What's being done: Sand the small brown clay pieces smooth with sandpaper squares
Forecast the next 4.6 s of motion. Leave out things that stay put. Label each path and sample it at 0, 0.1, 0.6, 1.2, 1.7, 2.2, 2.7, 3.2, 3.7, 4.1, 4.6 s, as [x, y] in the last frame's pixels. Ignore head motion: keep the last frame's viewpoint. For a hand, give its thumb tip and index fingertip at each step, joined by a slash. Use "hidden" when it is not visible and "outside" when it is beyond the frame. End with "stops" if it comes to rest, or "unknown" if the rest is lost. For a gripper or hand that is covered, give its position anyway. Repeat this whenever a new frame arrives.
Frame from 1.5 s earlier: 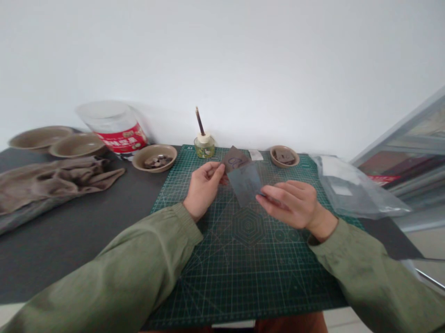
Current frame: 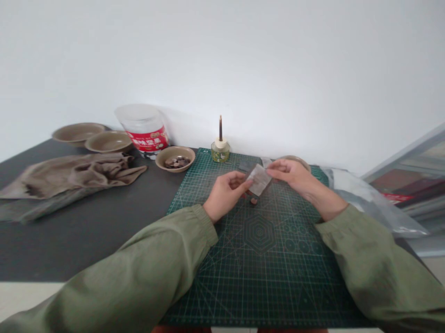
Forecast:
stained pale sandpaper square: [259, 179] [250, 170] [239, 167] [250, 158] [256, 162] [256, 162] [252, 161] [249, 161] [258, 161] [253, 164] [253, 164]
pale rectangular sandpaper strip: [245, 168] [251, 166] [268, 158] [288, 196] [275, 192] [279, 208] [289, 203] [290, 200] [292, 199] [287, 201] [280, 198]
left hand: [254, 179]/[251, 181] [245, 173]/[243, 174] [235, 168]/[233, 163] [249, 154]/[244, 150] [271, 196]/[263, 191] [258, 200]/[263, 197] [250, 178]/[252, 166] [250, 167]/[248, 157] [265, 165]/[260, 156] [289, 207]/[279, 207] [274, 206]/[268, 194]
right hand: [265, 167]/[266, 169] [261, 157]/[261, 159] [273, 161]/[271, 157] [294, 202]/[290, 200] [280, 197]/[278, 195] [288, 206]/[284, 210] [297, 204]/[296, 207] [299, 201]/[298, 203] [300, 199]/[300, 200] [301, 201]/[298, 192] [284, 204]/[281, 195]

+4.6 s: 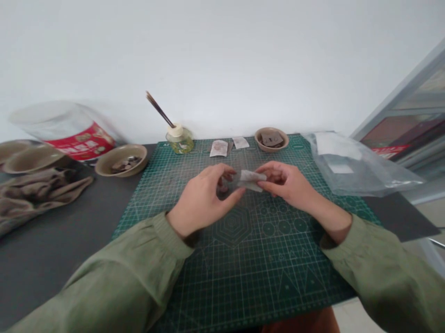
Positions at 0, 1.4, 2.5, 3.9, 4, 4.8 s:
small brown clay piece: [223, 188] [260, 180] [252, 189] [252, 194] [252, 195] [254, 198]
pale rectangular sandpaper strip: [251, 180] [252, 190] [248, 190] [244, 184] stops
left hand: [244, 192]/[237, 179] [244, 206]/[251, 193] [243, 211]/[251, 194] [248, 198]/[249, 187] [248, 197]/[249, 189] [245, 199]/[248, 192]
right hand: [257, 187]/[254, 176] [260, 185]/[260, 175] [255, 192]/[253, 188] [253, 200]/[252, 189] [253, 201]/[252, 190] [256, 209]/[252, 192]

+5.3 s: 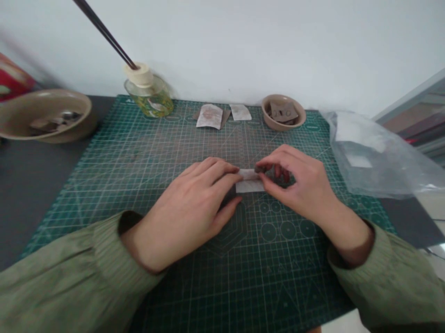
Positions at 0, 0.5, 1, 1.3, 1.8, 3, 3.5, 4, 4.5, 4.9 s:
small brown clay piece: [259, 170] [253, 180] [252, 180] [251, 179] [251, 180] [248, 179] [255, 176] [249, 182] [255, 183] [253, 187]
left hand: [237, 198]/[244, 182] [237, 200]/[244, 182] [238, 199]/[245, 182] [239, 199]/[246, 182] [239, 199]/[245, 183] [240, 200]/[248, 182] [240, 201]/[247, 183] [239, 200]/[247, 183] [249, 194]/[252, 180] [250, 197]/[257, 180]
right hand: [263, 175]/[258, 170] [252, 188]/[256, 177] [256, 186]/[255, 179] [256, 185]/[254, 179] [255, 184]/[254, 180] [251, 184]/[250, 178] [256, 182]/[255, 176] [252, 186]/[250, 181] [259, 186]/[254, 176] [259, 185]/[254, 180]

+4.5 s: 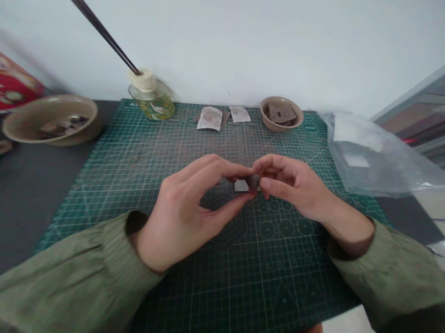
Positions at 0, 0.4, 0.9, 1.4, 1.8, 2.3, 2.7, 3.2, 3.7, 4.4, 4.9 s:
small brown clay piece: [253, 182] [251, 186] [251, 177] [254, 175] [254, 183] [256, 195] [258, 196] [258, 195] [225, 167] [221, 172] hidden
pale rectangular sandpaper strip: [243, 184] [243, 184] [243, 184] [249, 181] [247, 178] [247, 178] [247, 178] [247, 178] [249, 180] [257, 152] [185, 114]
left hand: [247, 193]/[250, 179] [248, 196]/[255, 179] [241, 191]/[254, 162] [238, 196]/[245, 178] [252, 196]/[250, 182] [255, 208]/[254, 191] [260, 209]/[256, 193] [255, 206]/[250, 192] [225, 173]/[221, 164] [224, 178]/[219, 173] [228, 181]/[223, 175]
right hand: [256, 185]/[252, 176] [256, 184]/[251, 179] [253, 185]/[255, 175] [257, 178]/[252, 173] [255, 195]/[256, 177] [260, 208]/[258, 187] [260, 213]/[260, 190] [262, 208]/[260, 185] [257, 177]/[262, 164] [273, 152]/[276, 141] [223, 97]/[228, 94]

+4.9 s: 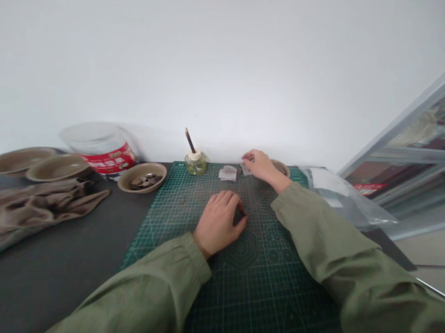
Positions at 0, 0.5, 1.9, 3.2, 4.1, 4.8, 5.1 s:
stained pale sandpaper square: [229, 169] [229, 169] [234, 176] [254, 199] [253, 215] stops
left hand: [244, 217]/[241, 212] [236, 202]/[234, 199] unknown

